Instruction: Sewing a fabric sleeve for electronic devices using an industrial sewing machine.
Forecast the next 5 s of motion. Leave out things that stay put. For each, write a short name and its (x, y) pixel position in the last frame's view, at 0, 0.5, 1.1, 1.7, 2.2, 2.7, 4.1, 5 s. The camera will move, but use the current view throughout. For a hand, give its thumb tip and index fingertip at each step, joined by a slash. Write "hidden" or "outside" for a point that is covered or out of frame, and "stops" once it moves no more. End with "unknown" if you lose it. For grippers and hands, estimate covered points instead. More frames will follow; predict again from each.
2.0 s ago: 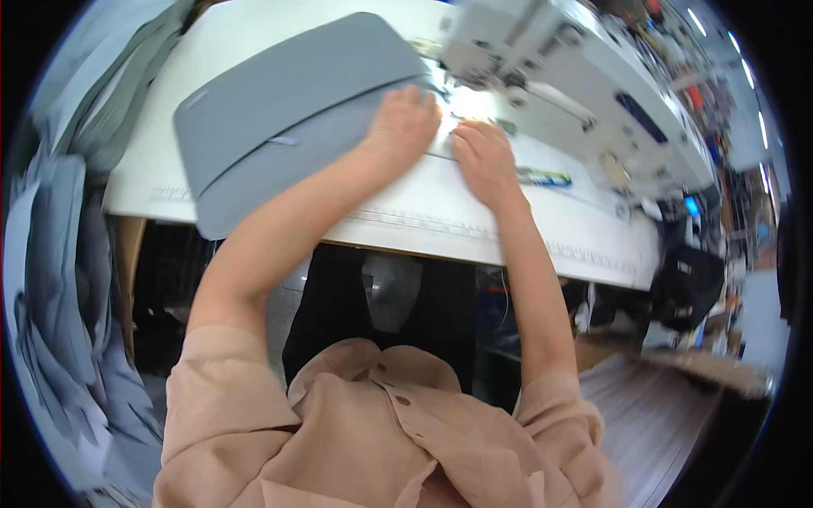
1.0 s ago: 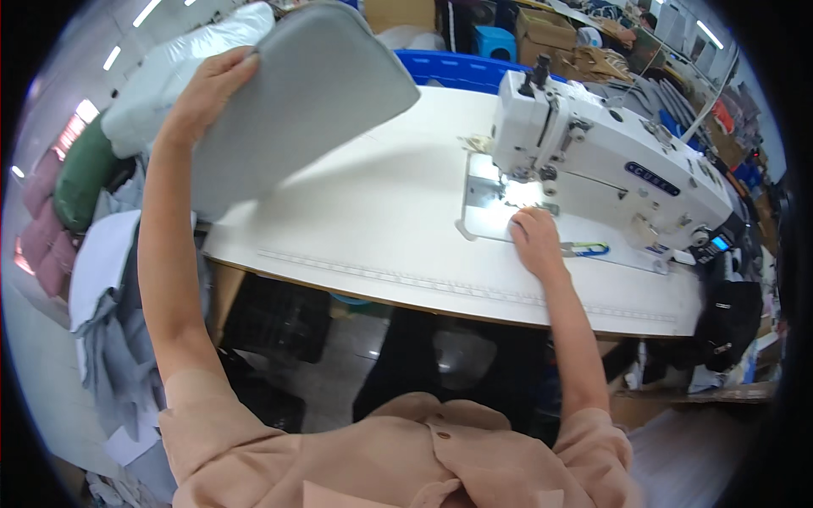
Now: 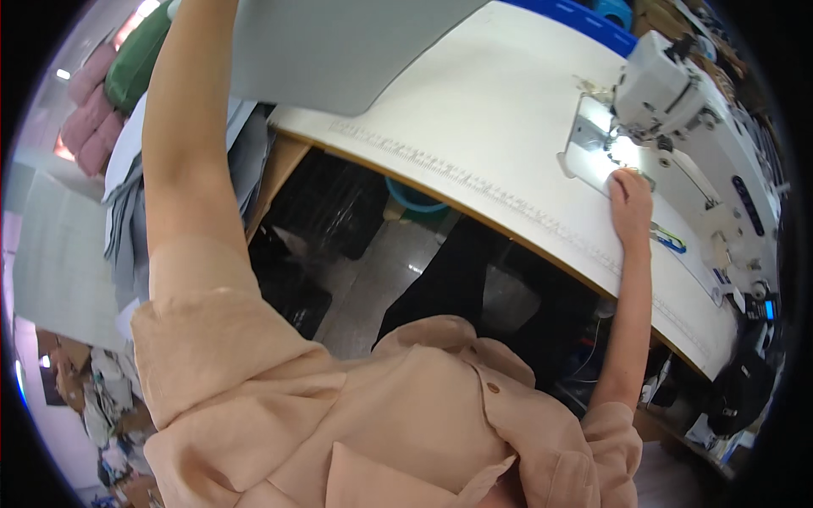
gray sleeve panel with zip pocket: (337, 44) outside hidden hidden hidden hidden hidden hidden
gray sleeve panel with zip pocket and white backing: (127, 150) (127, 150) (127, 150) (289, 48) (456, 128) (417, 98) (487, 134) (466, 186)
left hand: outside (555, 8)/outside (135, 169)/(131, 141) (367, 83)/(375, 77) (487, 236)/(496, 202) (486, 187)/(485, 163) (477, 55)/(466, 48) (558, 163)/(546, 152)
right hand: (615, 184)/(616, 176) (620, 186)/(620, 178) (619, 179)/(620, 169) (606, 192)/(607, 180) (532, 132)/(553, 116) (486, 111)/(485, 100) (520, 188)/(512, 166) (538, 263)/(568, 255)

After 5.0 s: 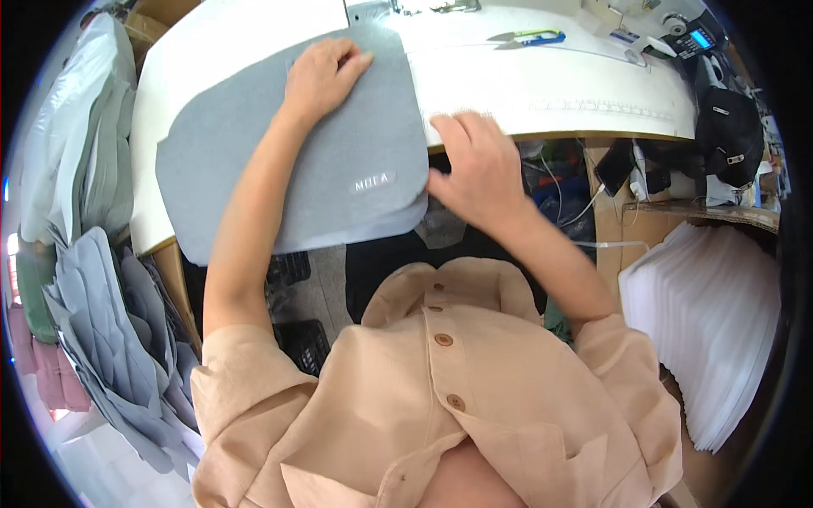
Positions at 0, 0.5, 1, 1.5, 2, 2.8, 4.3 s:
gray sleeve panel with zip pocket and white backing: (302, 155) (298, 154) (290, 130) (287, 130) (291, 116) (298, 102) (287, 114)
left hand: (368, 59)/(352, 60) (369, 53)/(352, 56) (357, 29)/(341, 34) (356, 24)/(340, 28) (380, 38)/(346, 35) (378, 41)/(364, 41) (385, 40)/(380, 33)
right hand: (415, 166)/(439, 133) (433, 164)/(443, 161) (395, 178)/(375, 154) (373, 159)/(369, 153) (360, 167)/(355, 159) (341, 181)/(329, 172) (415, 93)/(405, 55)

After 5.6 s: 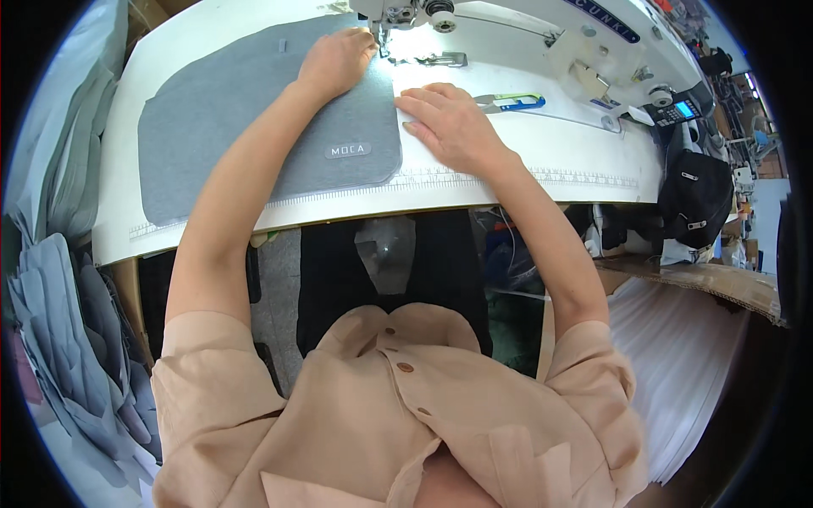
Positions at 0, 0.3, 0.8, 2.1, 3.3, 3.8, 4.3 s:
gray sleeve panel with zip pocket and white backing: (269, 121) (263, 120) (257, 194) (279, 201) (294, 193) (276, 222) (270, 241)
left hand: (375, 49)/(373, 44) (374, 69)/(377, 50) (344, 283)/(369, 263) (253, 80)/(258, 73) (266, 110)/(250, 104) (266, 133)/(244, 127) (258, 159)/(262, 139)
right hand: (409, 126)/(404, 104) (417, 131)/(406, 108) (340, 134)/(328, 119) (281, 138)/(274, 102) (274, 85)/(278, 55) (271, 127)/(289, 121) (273, 151)/(280, 138)

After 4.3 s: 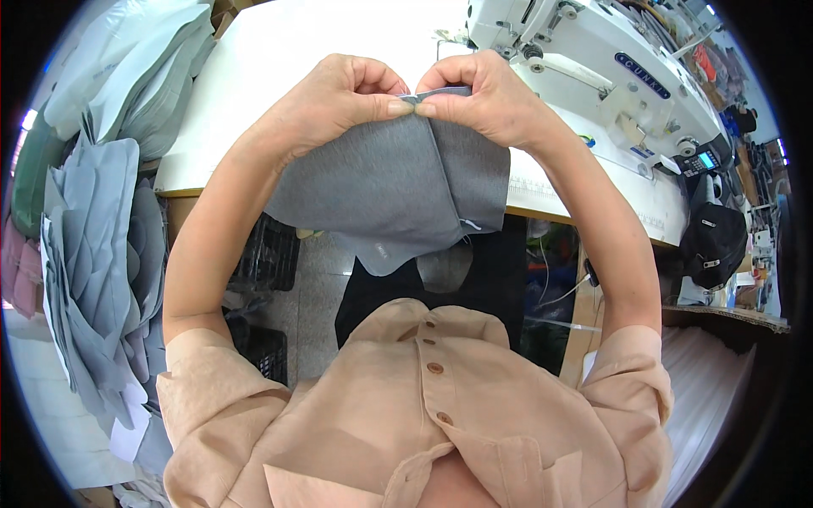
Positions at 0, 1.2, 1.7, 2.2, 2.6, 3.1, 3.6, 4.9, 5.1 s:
gray sleeve panel with zip pocket and white backing: (391, 180) (350, 140) (364, 96) (372, 66) (365, 52) (352, 55) (339, 90) (277, 89) (318, 163)
pale gray padded lining panel: (142, 70) (142, 70) (142, 70) (142, 70) (142, 70) (142, 70) (137, 61) (361, 222) (412, 228)
left hand: (410, 113)/(408, 103) (447, 121)/(451, 110) (456, 108)/(461, 102) (464, 90)/(466, 88) (459, 77)/(466, 78) (370, 69)/(360, 53) (136, 89)/(135, 84) (329, 173)/(328, 149) (239, 118)/(238, 110)
right hand: (420, 112)/(420, 107) (461, 122)/(469, 117) (477, 131)/(474, 114) (480, 112)/(480, 99) (479, 107)/(479, 92) (411, 103)/(394, 75) (390, 129)/(381, 106) (389, 82)/(361, 65) (386, 174)/(360, 178)

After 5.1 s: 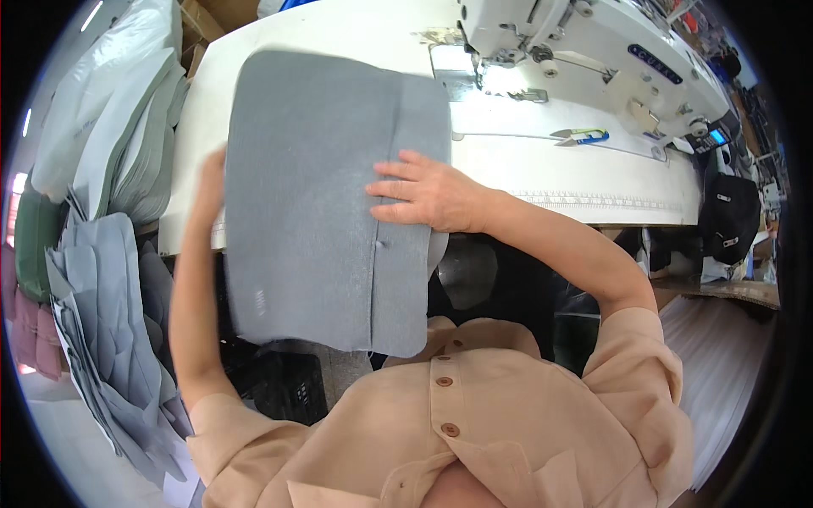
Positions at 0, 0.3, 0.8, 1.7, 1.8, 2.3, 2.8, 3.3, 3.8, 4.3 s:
gray sleeve panel with zip pocket and white backing: (333, 203) (359, 200) (369, 190) (372, 189) (372, 191) (385, 193) (401, 188) (409, 195) (418, 203) (428, 223)
left hand: (236, 159)/(234, 149) (357, 64)/(362, 57) (431, 94)/(422, 94) (437, 88)/(424, 90) (437, 90)/(424, 90) (456, 85)/(449, 80) (469, 75)/(457, 69) (454, 69)/(440, 54) (452, 290)/(485, 269) (463, 301)/(491, 284)
right hand: (406, 205)/(380, 214) (427, 200)/(392, 208) (424, 191)/(392, 181) (461, 188)/(431, 158) (462, 189)/(433, 158) (478, 199)/(456, 150) (490, 179)/(474, 134) (499, 227)/(506, 179) (475, 258)/(474, 240) (492, 274)/(482, 269)

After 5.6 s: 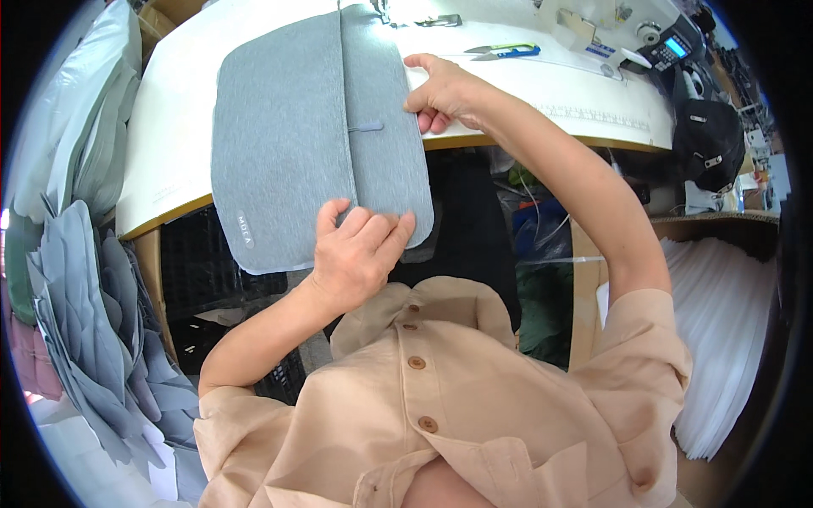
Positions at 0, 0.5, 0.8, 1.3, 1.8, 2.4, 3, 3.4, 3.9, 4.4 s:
gray sleeve panel with zip pocket and white backing: (315, 142) (307, 93) (299, 55) (283, 21) (275, 35) (266, 67) (277, 99) (286, 111) (306, 100) (309, 102)
left hand: (387, 242)/(407, 218) (386, 167)/(399, 151) (372, 110)/(386, 94) (362, 47)/(368, 44) (369, 44)/(373, 40) (363, 37)/(365, 38) (369, 42)/(366, 39) (373, 40)/(370, 31) (389, 170)/(379, 137) (366, 157)/(376, 141)
right hand: (407, 108)/(410, 65) (404, 69)/(402, 58) (395, 47)/(403, 55) (385, 44)/(394, 49) (409, 42)/(411, 44) (398, 47)/(395, 40) (391, 54)/(387, 51) (404, 58)/(406, 54) (424, 146)/(417, 129) (421, 150)/(414, 138)

